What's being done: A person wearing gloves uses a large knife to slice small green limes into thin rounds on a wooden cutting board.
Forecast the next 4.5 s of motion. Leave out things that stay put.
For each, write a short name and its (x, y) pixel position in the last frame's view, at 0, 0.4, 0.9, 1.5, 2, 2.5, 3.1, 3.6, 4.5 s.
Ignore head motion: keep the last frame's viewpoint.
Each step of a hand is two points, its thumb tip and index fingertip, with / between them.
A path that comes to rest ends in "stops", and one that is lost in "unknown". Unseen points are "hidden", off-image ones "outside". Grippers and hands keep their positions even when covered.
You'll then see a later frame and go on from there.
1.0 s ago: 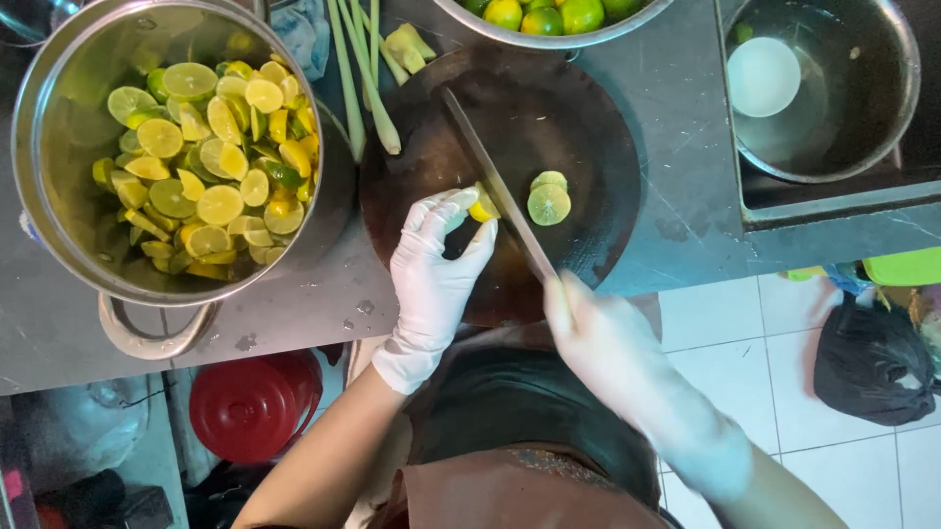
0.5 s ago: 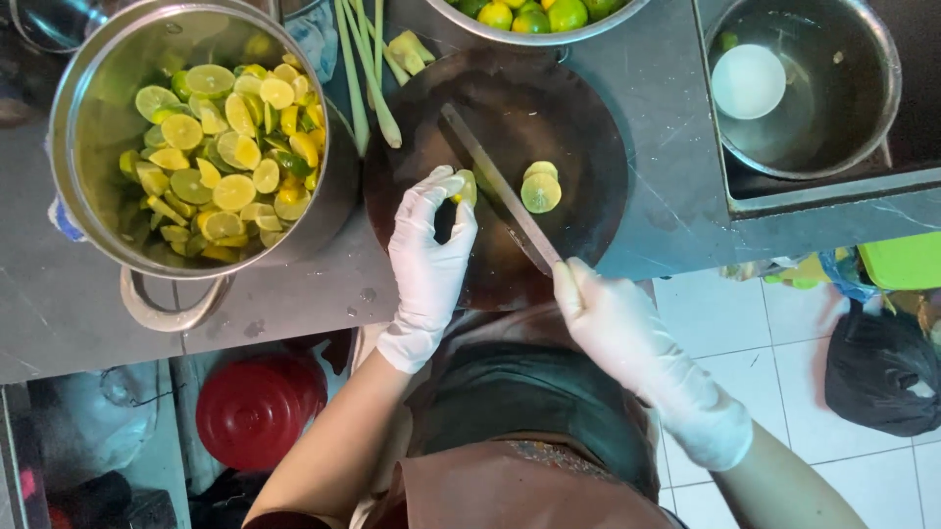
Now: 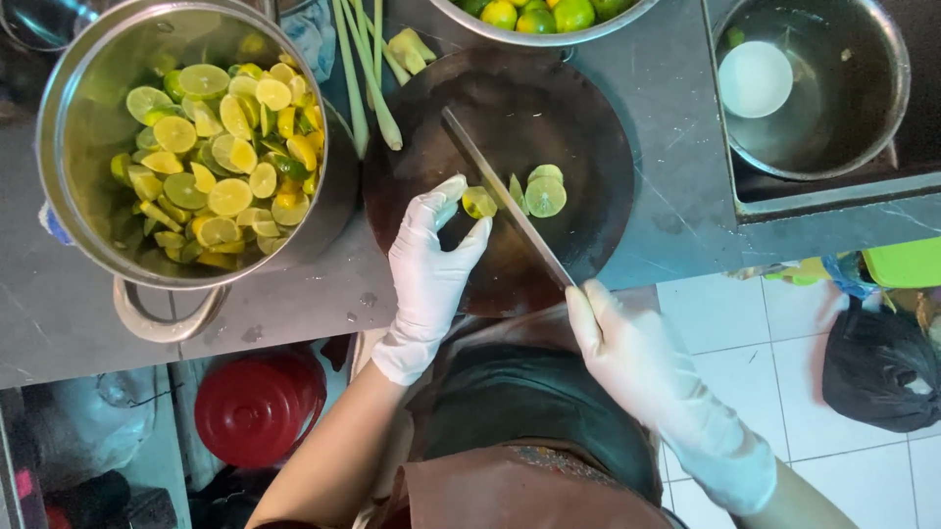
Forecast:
large knife with wooden handle: (519, 216) (496, 197) (535, 195) (518, 211) (514, 205) (525, 223) (501, 198) (518, 199) (499, 215)
left hand: (489, 222)/(461, 185) (487, 224)/(470, 195) (477, 218)/(460, 181) (481, 213)/(465, 185) (464, 211)/(461, 178) (484, 219)/(475, 191) (488, 209)/(472, 188) (470, 218)/(466, 190) (477, 216)/(470, 208)
right hand: (568, 301)/(583, 285) (531, 285)/(544, 281) (571, 277)/(576, 282) (555, 298)/(563, 292) (549, 280)/(561, 280) (565, 312)/(583, 303) (525, 263)/(538, 266) (540, 283)/(554, 279) (546, 303)/(561, 289)

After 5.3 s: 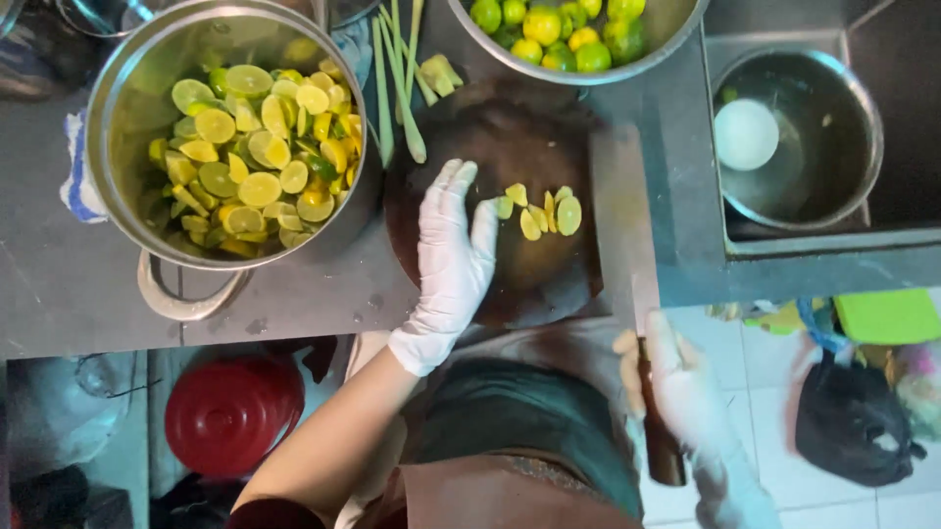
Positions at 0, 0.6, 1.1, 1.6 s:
large knife with wooden handle: (637, 257) (487, 280) (528, 236) (539, 241)
small pile of lime slices: (545, 212) (431, 124) hidden hidden
left hand: (485, 203)/(475, 164) (451, 124)/(432, 80) (283, 61)/(269, 10) outside
right hand: (649, 308)/(614, 342) (511, 324)/(496, 373) (561, 297)/(539, 337) (565, 284)/(553, 322)

